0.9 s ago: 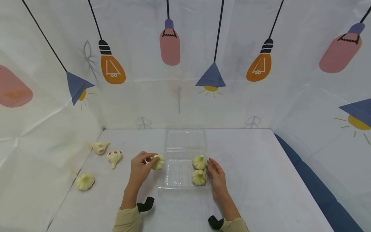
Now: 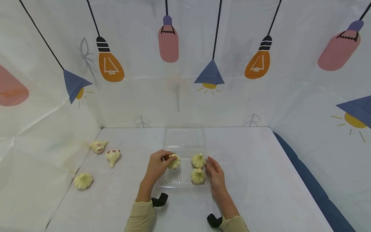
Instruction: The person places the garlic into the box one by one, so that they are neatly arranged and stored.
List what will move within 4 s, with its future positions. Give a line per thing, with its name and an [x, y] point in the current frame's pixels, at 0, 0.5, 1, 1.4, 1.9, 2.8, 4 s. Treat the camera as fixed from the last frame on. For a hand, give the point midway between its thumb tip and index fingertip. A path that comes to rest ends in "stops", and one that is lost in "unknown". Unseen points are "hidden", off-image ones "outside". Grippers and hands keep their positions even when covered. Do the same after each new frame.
pale garlic bulb: [174, 162] [180, 163] [182, 164] [184, 163] stops
left hand: [175, 158] [181, 159] [183, 160] stops

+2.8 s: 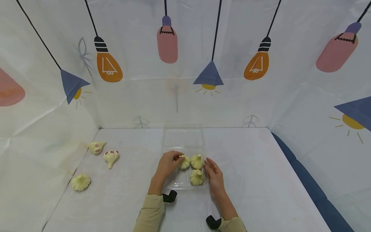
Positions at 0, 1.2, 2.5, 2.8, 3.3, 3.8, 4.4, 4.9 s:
left hand: [184, 159] [182, 160] [165, 162] [157, 164] [137, 165] [114, 166] [108, 166] [106, 164]

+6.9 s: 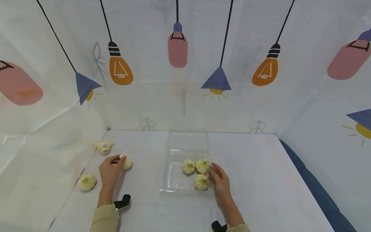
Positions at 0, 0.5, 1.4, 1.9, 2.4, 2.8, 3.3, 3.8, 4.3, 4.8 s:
garlic bulb with purple streaks: [126, 163] [136, 165] [150, 169] [161, 167] [172, 171] [177, 174] [182, 177] [184, 178] [185, 179] [188, 180]
left hand: [121, 158] [131, 159] [147, 165] [160, 165] [172, 167] [178, 170] [182, 173] [184, 175] [187, 176] [190, 177]

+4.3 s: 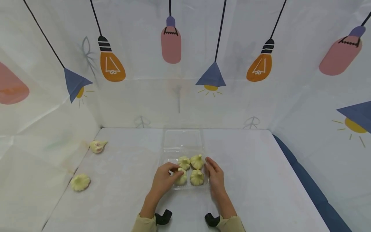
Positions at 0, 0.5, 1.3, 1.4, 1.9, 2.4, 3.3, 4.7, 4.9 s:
left hand: [182, 173] [185, 175] [186, 176] [186, 176] [185, 177] [185, 176] [180, 177] [179, 175] [174, 174]

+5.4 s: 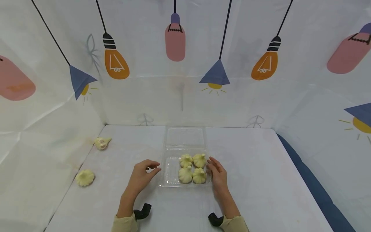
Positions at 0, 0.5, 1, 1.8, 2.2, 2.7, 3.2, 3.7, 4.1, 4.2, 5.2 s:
pale garlic bulb: [85, 178] [85, 178] [85, 178] [85, 178] [85, 178] [88, 178] [94, 177] [108, 172] [123, 169] [125, 168] [143, 157]
left hand: [159, 169] [135, 168] [110, 163] [79, 169] [78, 170] [80, 174] [85, 174] [99, 168] [115, 164] [117, 163] [138, 153]

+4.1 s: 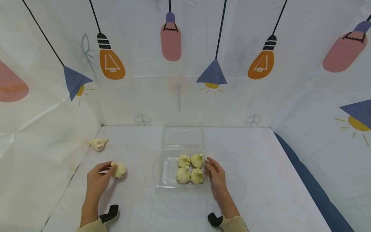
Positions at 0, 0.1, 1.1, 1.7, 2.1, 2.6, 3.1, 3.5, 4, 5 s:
pale garlic bulb: [119, 170] [121, 169] [139, 158] [148, 156] [154, 157] [161, 156] [165, 156] [167, 157] [169, 158] [171, 160]
left hand: [112, 165] [114, 165] [135, 154] [145, 153] [152, 153] [159, 152] [163, 152] [165, 153] [167, 154] [169, 157]

